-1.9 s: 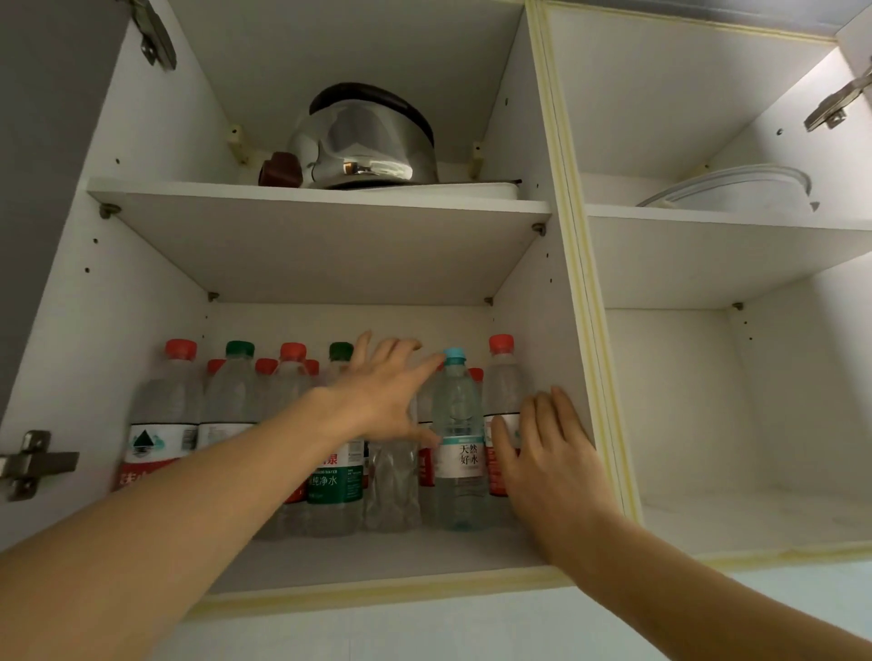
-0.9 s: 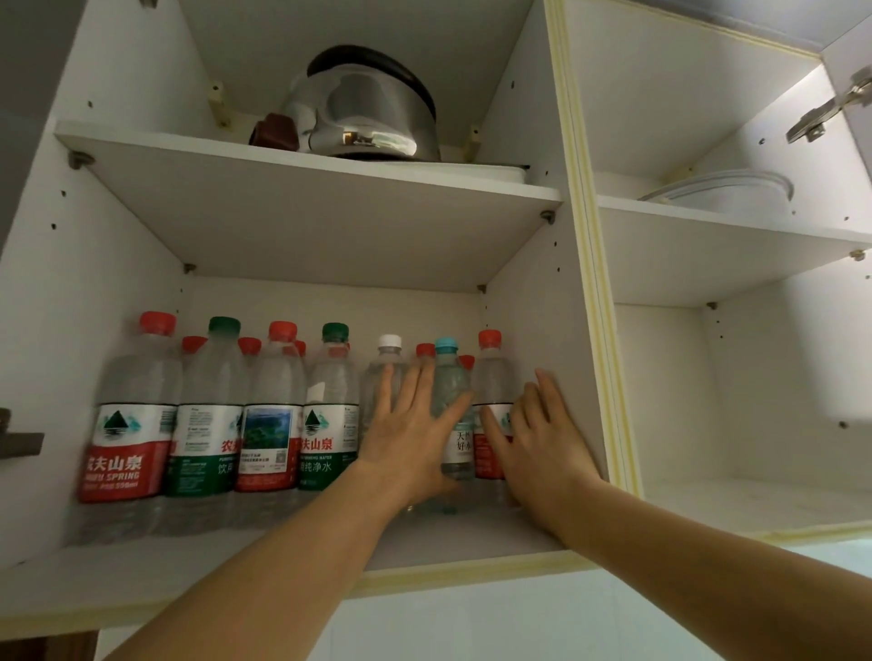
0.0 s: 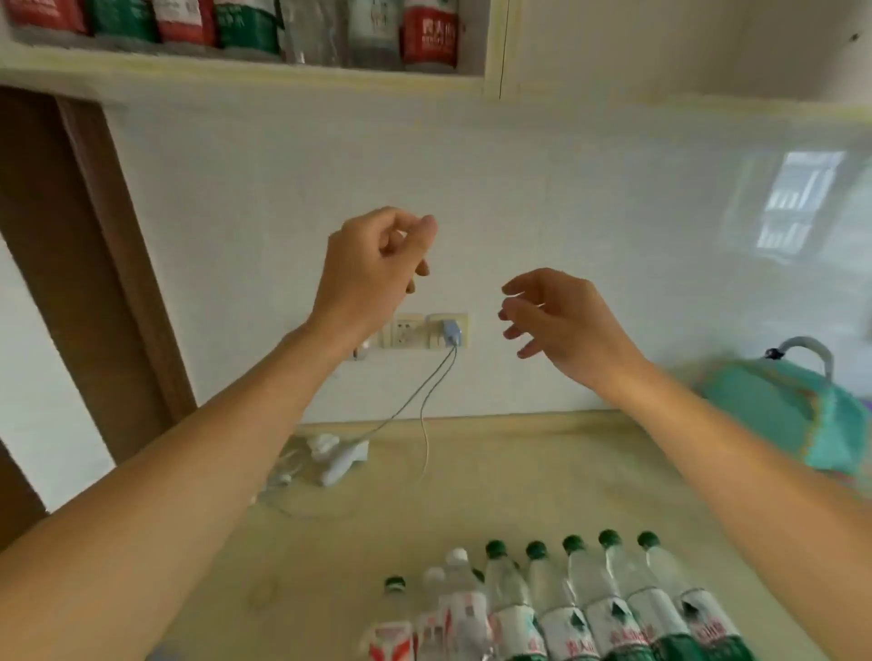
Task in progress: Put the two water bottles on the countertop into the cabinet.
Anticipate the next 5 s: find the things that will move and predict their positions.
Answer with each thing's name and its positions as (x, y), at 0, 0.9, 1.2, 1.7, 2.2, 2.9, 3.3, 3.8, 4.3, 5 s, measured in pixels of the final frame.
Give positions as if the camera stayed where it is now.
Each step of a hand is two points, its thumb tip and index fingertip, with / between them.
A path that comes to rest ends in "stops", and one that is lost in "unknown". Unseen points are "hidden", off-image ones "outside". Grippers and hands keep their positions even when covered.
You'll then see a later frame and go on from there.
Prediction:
white-capped water bottle with red and white label: (466, 613) (479, 660) (469, 631) (475, 466) (470, 469) (454, 479) (482, 392) (602, 112) outside outside
green-capped water bottle with green label: (512, 616) (512, 616) (526, 602) (536, 440) (533, 450) (517, 461) (550, 390) (742, 120) outside outside
left hand: (431, 220)/(426, 244) (483, 571)/(451, 545) (465, 537)/(454, 529) (472, 444)/(463, 423) (469, 450)/(457, 434) (472, 502)/(449, 474) (501, 417)/(477, 388) (623, 162)/(595, 110) outside outside
right hand: (511, 304)/(502, 297) (486, 546)/(496, 532) (490, 544)/(495, 555) (507, 452)/(506, 432) (504, 453)/(502, 437) (499, 506)/(500, 478) (524, 428)/(534, 397) (668, 185)/(701, 132) outside (669, 6)/outside

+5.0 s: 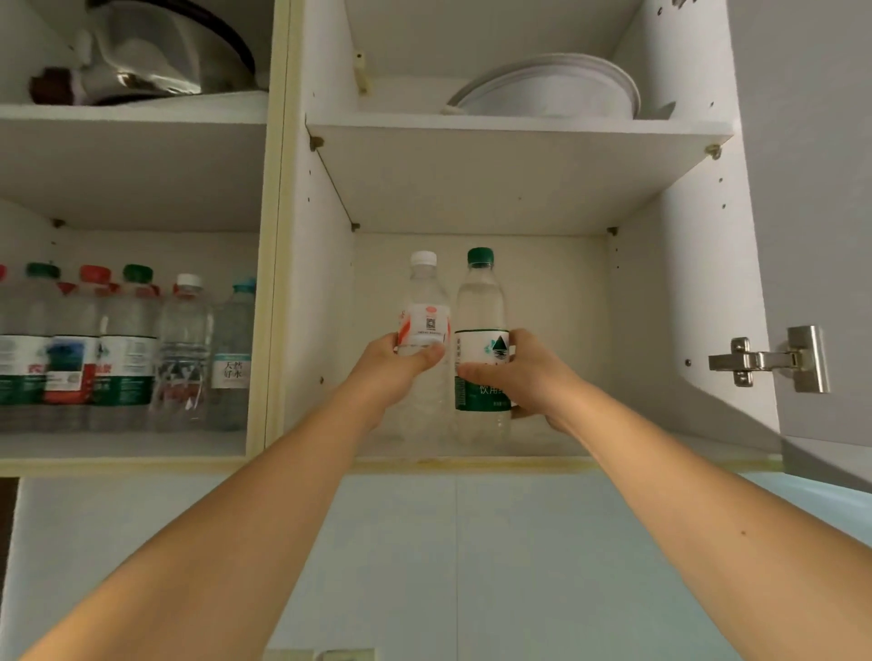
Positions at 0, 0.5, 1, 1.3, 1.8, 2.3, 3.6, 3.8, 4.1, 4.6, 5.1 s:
green-capped water bottle with green label: (481, 348) (498, 357) stops
green-capped water bottle with green label: outside outside outside outside outside outside outside outside outside outside (396, 425)
green-capped water bottle with green label: outside outside outside outside outside outside outside outside outside outside (606, 411)
left hand: (441, 339)/(423, 332) (394, 339)/(377, 330) (291, 656)/outside outside outside outside outside outside outside outside (377, 555)/(346, 469)
right hand: (457, 369)/(488, 347) (489, 384)/(507, 347) outside outside outside outside outside outside outside outside (498, 531)/(561, 424)

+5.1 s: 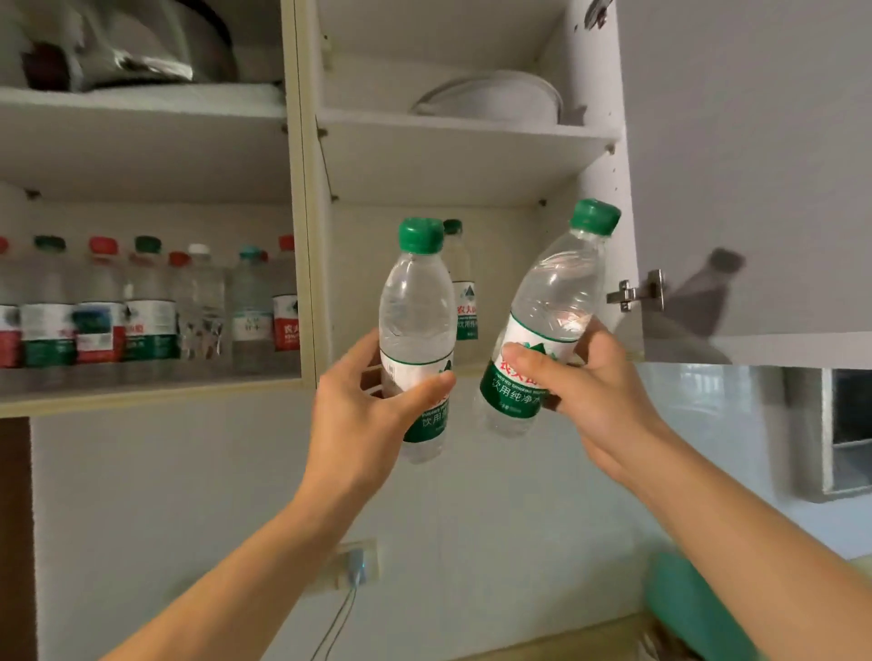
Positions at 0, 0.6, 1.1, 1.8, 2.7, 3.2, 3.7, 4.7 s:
green-capped water bottle with green label: (418, 341) (413, 288) (414, 296) (444, 301) (451, 304) stops
green-capped water bottle with green label: (545, 322) (516, 289) (512, 293) (520, 299) stops
left hand: (448, 381)/(428, 343) (433, 289)/(417, 286) (432, 293)/(418, 292) (464, 299)/(450, 297) (478, 330)/(464, 318) (503, 603)/(489, 593) outside outside
right hand: (507, 358)/(528, 316) (495, 289)/(514, 279) (495, 306)/(513, 291) (507, 312)/(521, 296) (540, 367)/(538, 342) (556, 651)/(549, 631) outside outside

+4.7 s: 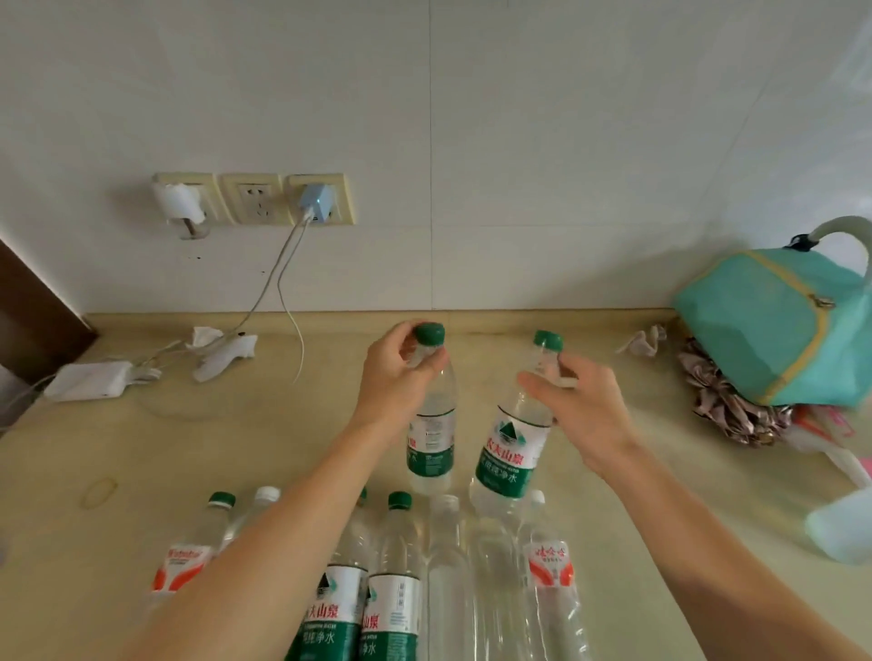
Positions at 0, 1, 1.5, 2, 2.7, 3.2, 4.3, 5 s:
green-capped water bottle with green label: (431, 413) (431, 397) (411, 380) (210, 127) hidden hidden hidden hidden
green-capped water bottle with green label: (518, 429) (503, 403) (509, 397) (445, 81) hidden hidden hidden hidden
left hand: (446, 353)/(438, 330) (457, 415)/(431, 377) (438, 406)/(403, 370) (335, 177)/(276, 118) unknown
right hand: (517, 375)/(528, 372) (489, 438)/(507, 399) (489, 437)/(508, 398) (431, 257)/(495, 159) unknown

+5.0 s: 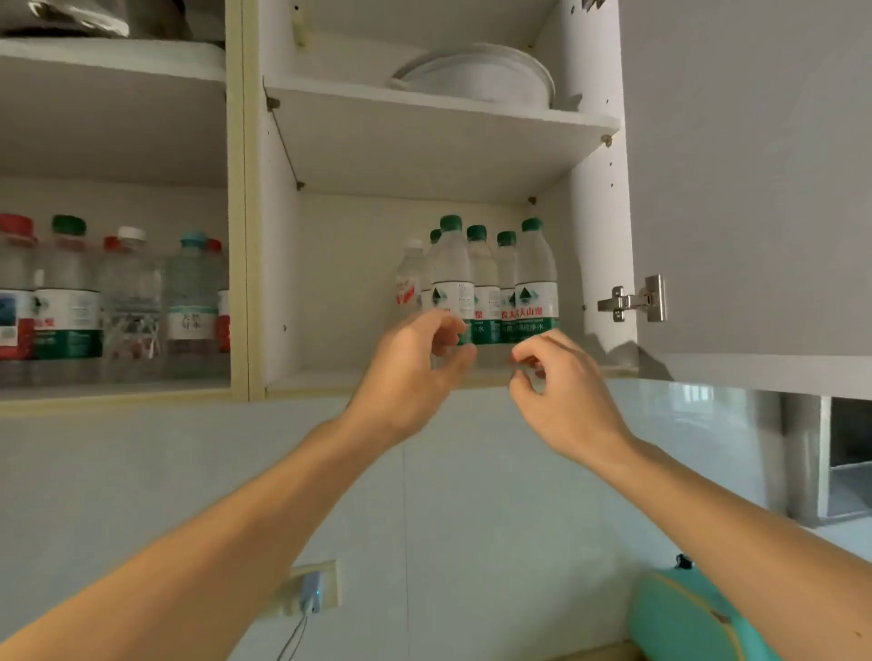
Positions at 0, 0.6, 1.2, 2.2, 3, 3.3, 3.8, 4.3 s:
left hand: (469, 346)/(465, 333) outside outside outside outside outside outside outside
right hand: (518, 373)/(509, 364) outside outside outside outside outside outside outside

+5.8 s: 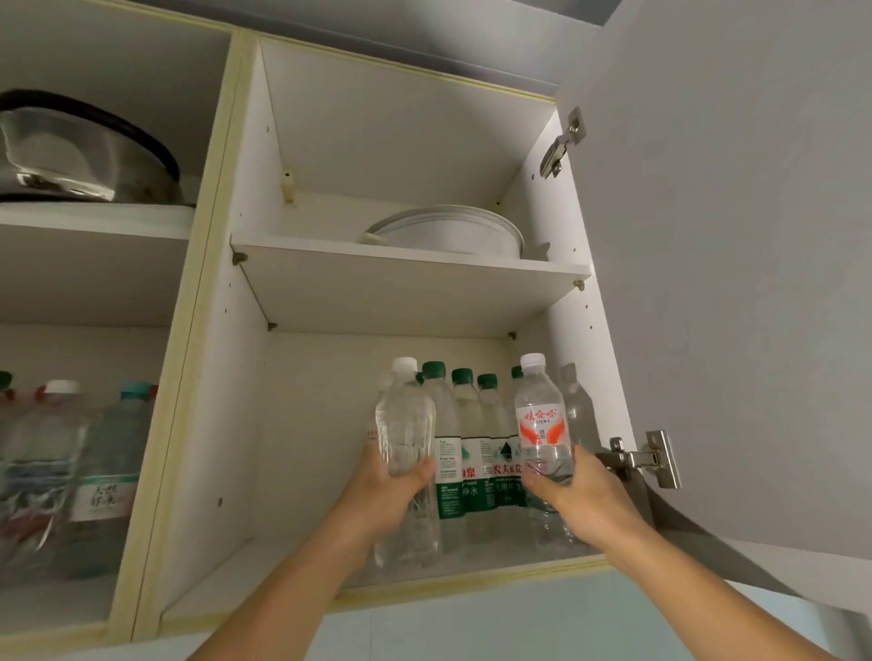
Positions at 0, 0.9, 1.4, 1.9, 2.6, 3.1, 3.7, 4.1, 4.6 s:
white-capped water bottle with red and white label: hidden (388, 454) (388, 454) (384, 457) (302, 461) (299, 463) (296, 463) (277, 461) (284, 451)
clear unlabeled bottle with white cap: (406, 466) (475, 458) stops
white-capped water bottle with red and white label: (545, 452) (563, 446) stops
left hand: (434, 455)/(415, 444) (477, 442)/(450, 439) (387, 425)/(354, 411) (376, 385)/(392, 408) (293, 371)/(302, 393) (331, 443)/(286, 398) (281, 541)/(321, 473) (272, 524)/(292, 473) (371, 453)/(364, 427)
right hand: (522, 471)/(534, 456) (514, 487)/(533, 433) (452, 507)/(513, 418) (451, 510)/(508, 420) (456, 508)/(507, 438) (456, 510)/(509, 460) (463, 504)/(507, 457) (463, 512)/(511, 469) (463, 503)/(496, 472)

